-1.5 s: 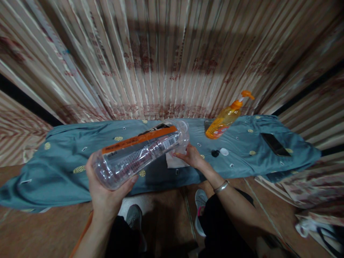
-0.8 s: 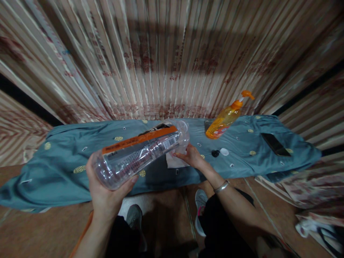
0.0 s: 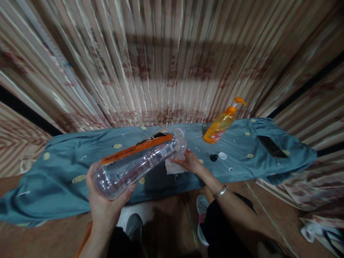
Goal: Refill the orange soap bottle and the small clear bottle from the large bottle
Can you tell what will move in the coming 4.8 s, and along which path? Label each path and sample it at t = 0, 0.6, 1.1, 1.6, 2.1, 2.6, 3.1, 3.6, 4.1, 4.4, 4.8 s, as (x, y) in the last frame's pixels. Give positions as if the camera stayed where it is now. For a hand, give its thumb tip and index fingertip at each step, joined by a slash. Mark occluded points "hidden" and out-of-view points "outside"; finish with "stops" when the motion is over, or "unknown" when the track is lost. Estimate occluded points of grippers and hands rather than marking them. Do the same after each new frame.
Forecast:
large clear bottle with orange label: (137, 162) (135, 165) (132, 167) stops
right hand: (173, 159)/(174, 148) (171, 160)/(172, 146) (170, 160)/(173, 141) (171, 160)/(173, 143) stops

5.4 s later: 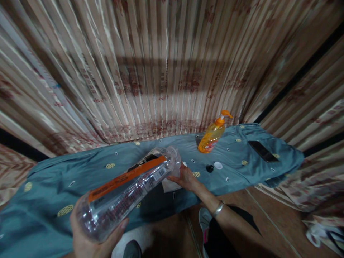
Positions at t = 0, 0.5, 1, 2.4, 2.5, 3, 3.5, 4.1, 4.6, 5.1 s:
large clear bottle with orange label: (127, 191) (127, 191) (127, 190) (129, 186) (129, 186) (131, 186) (132, 185) (131, 188) stops

